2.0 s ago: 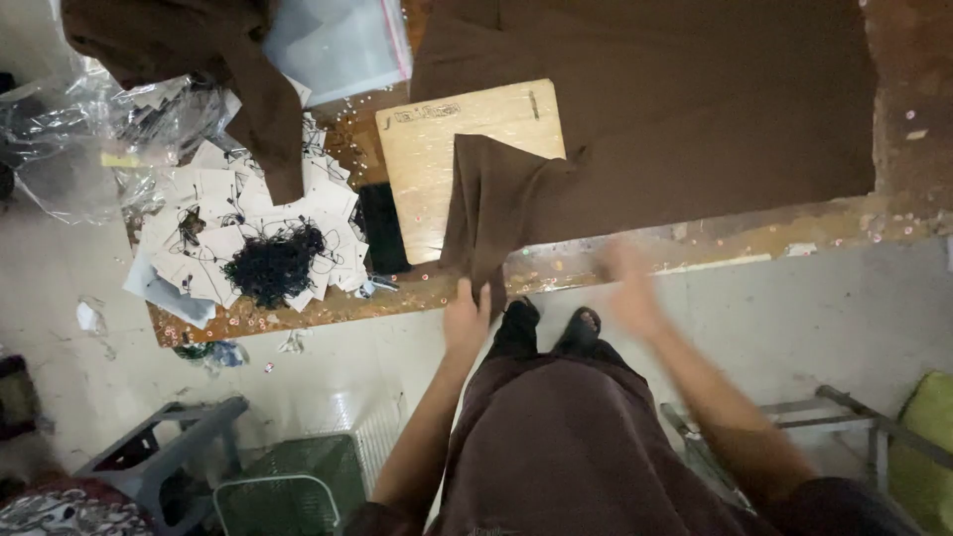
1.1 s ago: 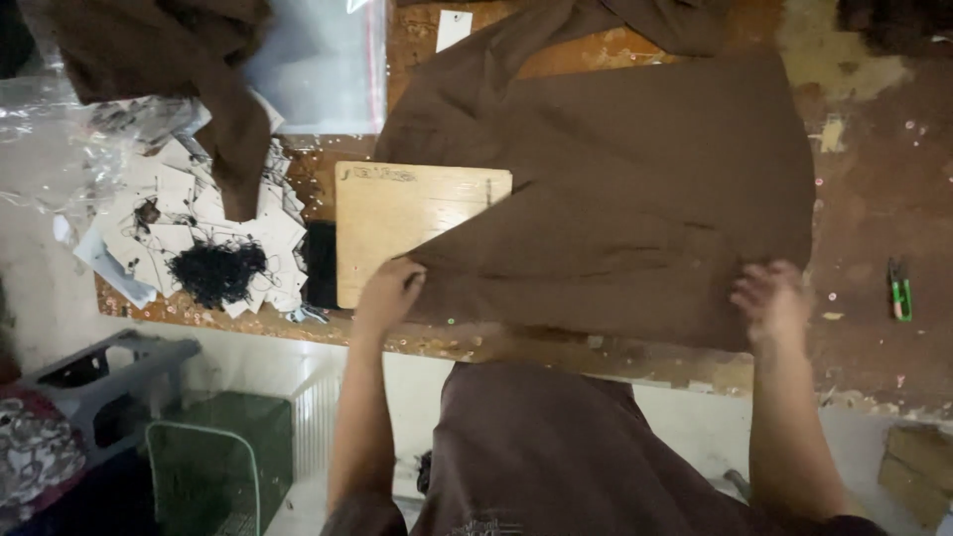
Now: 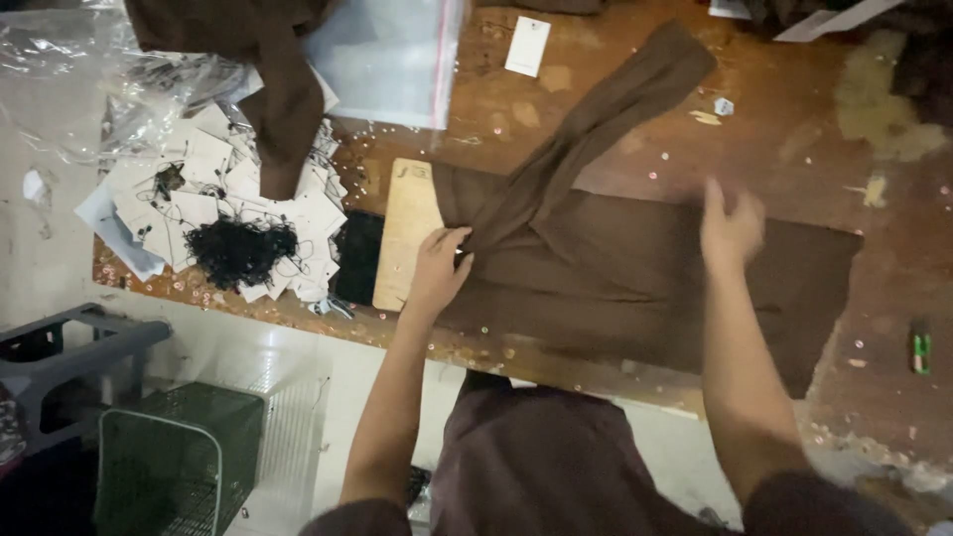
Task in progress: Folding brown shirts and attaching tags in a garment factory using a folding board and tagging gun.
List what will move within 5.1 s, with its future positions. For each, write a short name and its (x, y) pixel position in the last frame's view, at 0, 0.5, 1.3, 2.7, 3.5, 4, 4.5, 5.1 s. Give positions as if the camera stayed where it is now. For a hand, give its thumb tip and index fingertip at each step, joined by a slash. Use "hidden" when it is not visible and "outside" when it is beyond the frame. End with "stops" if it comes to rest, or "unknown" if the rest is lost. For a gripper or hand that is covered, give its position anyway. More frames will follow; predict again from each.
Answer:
left hand: (469, 255)/(468, 230) (451, 253)/(463, 232) (491, 282)/(479, 262) (778, 343)/(782, 315) (815, 382)/(814, 351) (845, 426)/(826, 368) (809, 414)/(819, 367) (810, 414)/(820, 369)
right hand: (718, 189)/(734, 192) (595, 282)/(590, 262) (517, 266)/(545, 255) outside outside (919, 265)/(933, 228) (950, 259)/(927, 242) outside

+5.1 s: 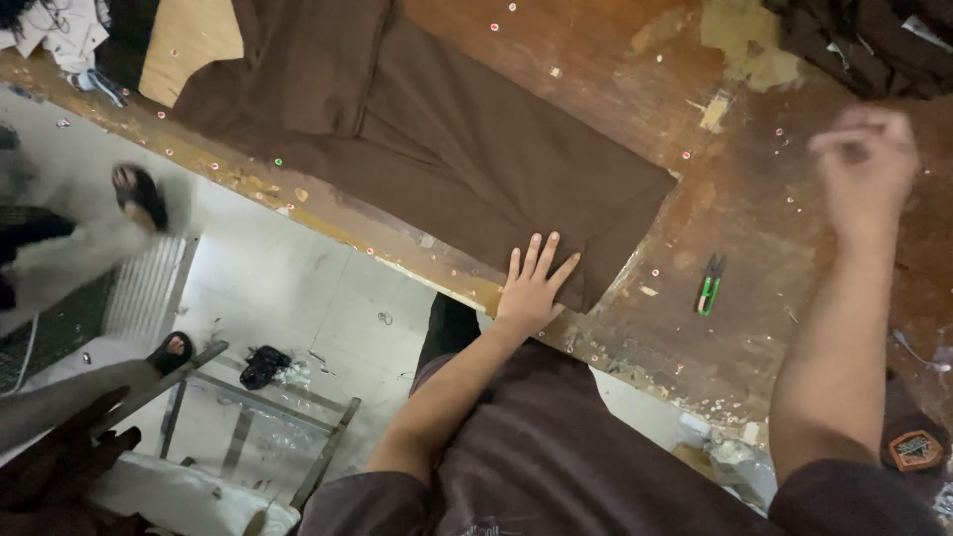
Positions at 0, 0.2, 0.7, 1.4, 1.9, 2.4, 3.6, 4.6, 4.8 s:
brown long-sleeved shirt: (432, 141) (432, 141) (406, 130) (332, 77) (309, 73) (288, 60) (327, 55) outside outside
wooden folding board: (189, 42) (189, 42) (189, 42) (189, 42) outside (329, 159) (580, 157) (599, 145) (599, 145)
left hand: (562, 303)/(577, 254) (563, 305)/(576, 254) (465, 230)/(461, 234) (253, 134)/(270, 138) (152, 83)/(147, 98) (219, 175)/(214, 165) (275, 144)/(266, 164) outside outside
right hand: (834, 133)/(836, 140) (741, 167)/(742, 125) (573, 152)/(560, 127) (236, 18)/(261, 20) outside outside (611, 221)/(635, 208) outside outside

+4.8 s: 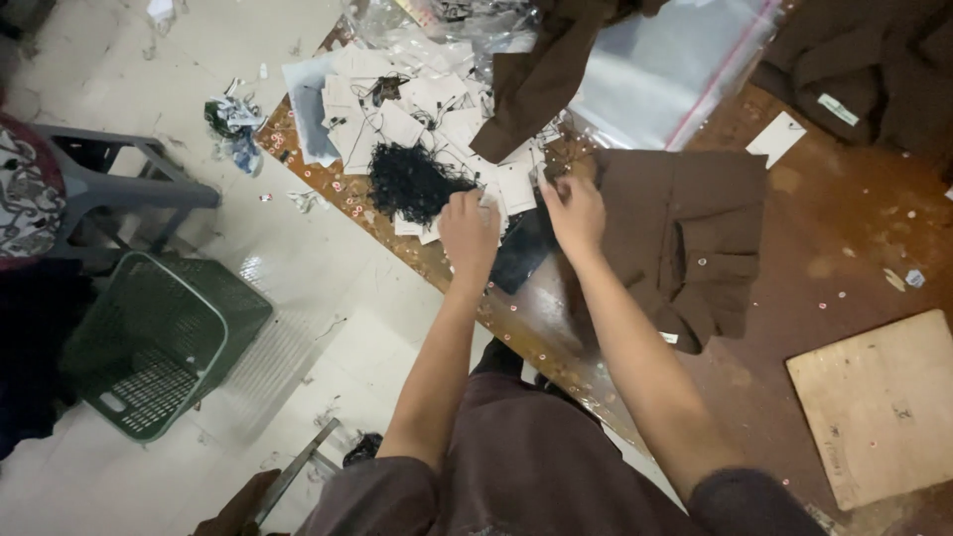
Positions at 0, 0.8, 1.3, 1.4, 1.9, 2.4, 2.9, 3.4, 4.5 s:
brown long-sleeved shirt: (677, 238) (677, 238) (677, 238) (677, 238) (683, 270) (707, 354) (742, 394) stops
white hang tag with string: (536, 173) (610, 263) (741, 456) (738, 450) (769, 473) (796, 492) (758, 481) (780, 516) hidden
left hand: (492, 206)/(479, 196) (624, 251)/(621, 230) (749, 448)/(760, 441) (742, 444)/(754, 437) (700, 403)/(712, 371) (704, 450)/(705, 444) (720, 468)/(742, 463) (701, 416)/(702, 410) (738, 489)/(762, 451)
right hand: (541, 187)/(558, 185) (636, 245)/(629, 247) (745, 437)/(734, 433) (754, 450)/(742, 446) (851, 491)/(844, 503) (721, 456)/(716, 448) (698, 433)/(690, 431) (710, 494)/(707, 482) (718, 445)/(719, 438)

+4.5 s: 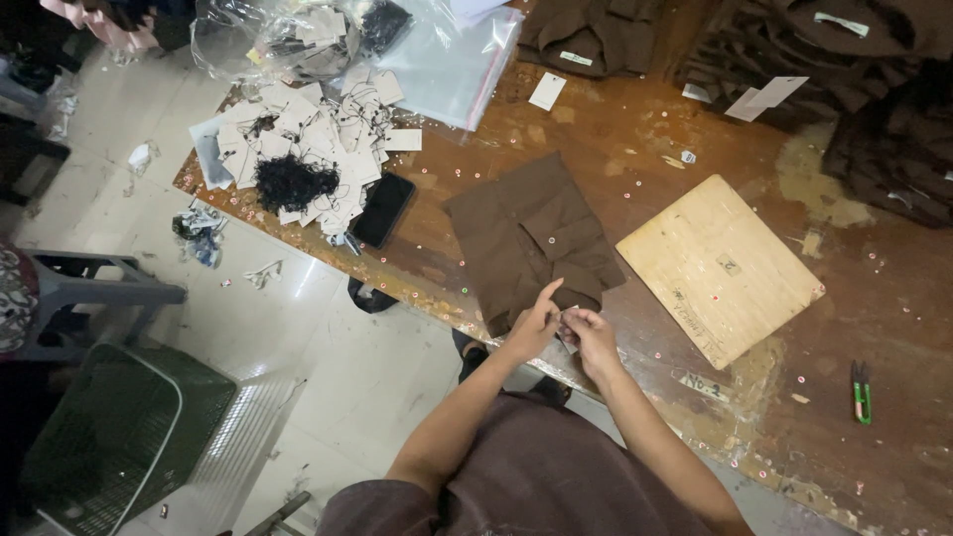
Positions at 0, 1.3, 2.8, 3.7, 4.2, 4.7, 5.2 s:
brown long-sleeved shirt: (532, 241) (533, 179) outside hidden hidden hidden hidden
white hang tag with string: hidden (509, 211) outside hidden hidden hidden hidden
brown long-sleeved shirt: hidden hidden hidden outside outside outside (463, 442)
left hand: (555, 320)/(561, 280) (495, 244)/(471, 231) outside outside outside outside (393, 455)/(403, 435)
right hand: (566, 318)/(567, 313) (566, 229)/(583, 209) outside outside outside (139, 477)/(142, 473) (616, 513)/(616, 498)

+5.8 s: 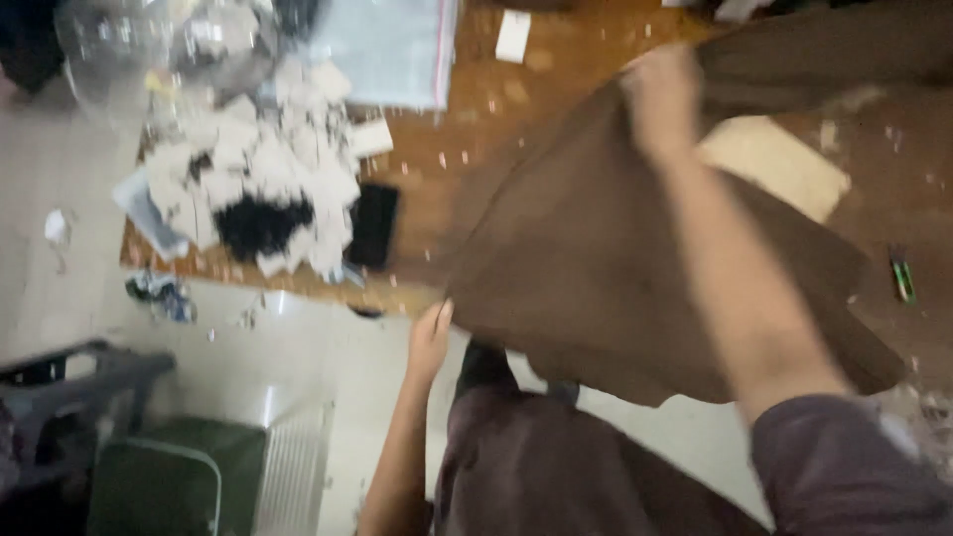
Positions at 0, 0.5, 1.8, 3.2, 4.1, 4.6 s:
wooden folding board: (777, 164) (777, 164) hidden (428, 188) stops
brown long-sleeved shirt: (640, 261) (648, 185) (648, 185) (656, 241) (641, 187) (622, 144)
left hand: (451, 308)/(455, 303) (535, 189)/(536, 161) (481, 268)/(475, 251) (467, 349)/(456, 333) (426, 288)/(416, 285) (514, 228)/(514, 207)
right hand: (645, 84)/(643, 77) (708, 202)/(735, 188) unknown

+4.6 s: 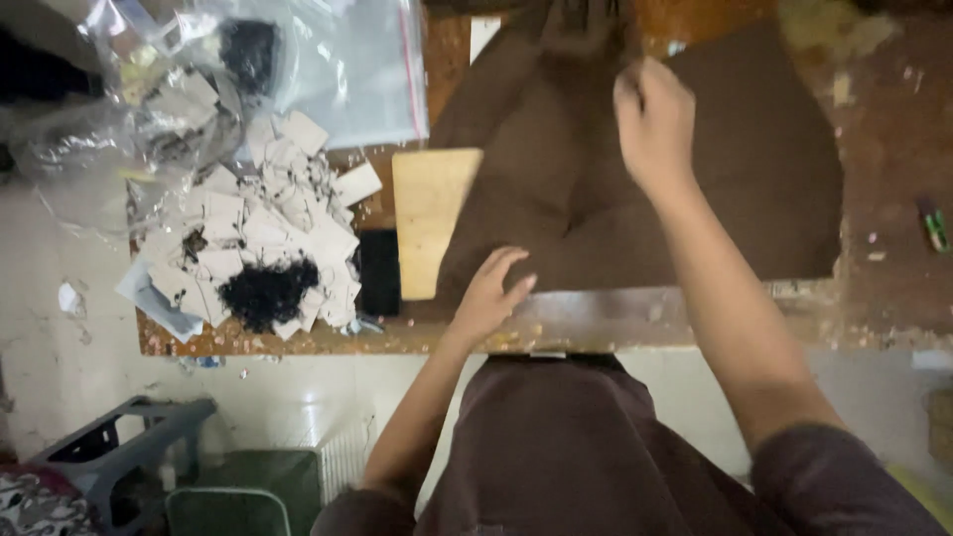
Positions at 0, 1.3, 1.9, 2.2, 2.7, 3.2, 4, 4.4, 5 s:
brown long-sleeved shirt: (625, 179) (646, 209) (635, 217) (648, 219) (634, 219) (635, 227) (635, 227) (615, 230) (604, 232)
left hand: (524, 268)/(519, 243) (484, 209)/(479, 191) (476, 211)/(473, 196) (489, 224)/(510, 219) (498, 254)/(485, 237) (579, 246)/(566, 214) (843, 293)/(828, 241) (757, 263)/(742, 253) (770, 305)/(730, 274)
right hand: (632, 80)/(632, 92) (746, 184)/(758, 172) (620, 123)/(623, 105) (645, 369)/(632, 378) (540, 208)/(549, 191) (637, 172)/(642, 140) (807, 167)/(823, 138) (776, 163)/(760, 154) (748, 209)/(726, 213)

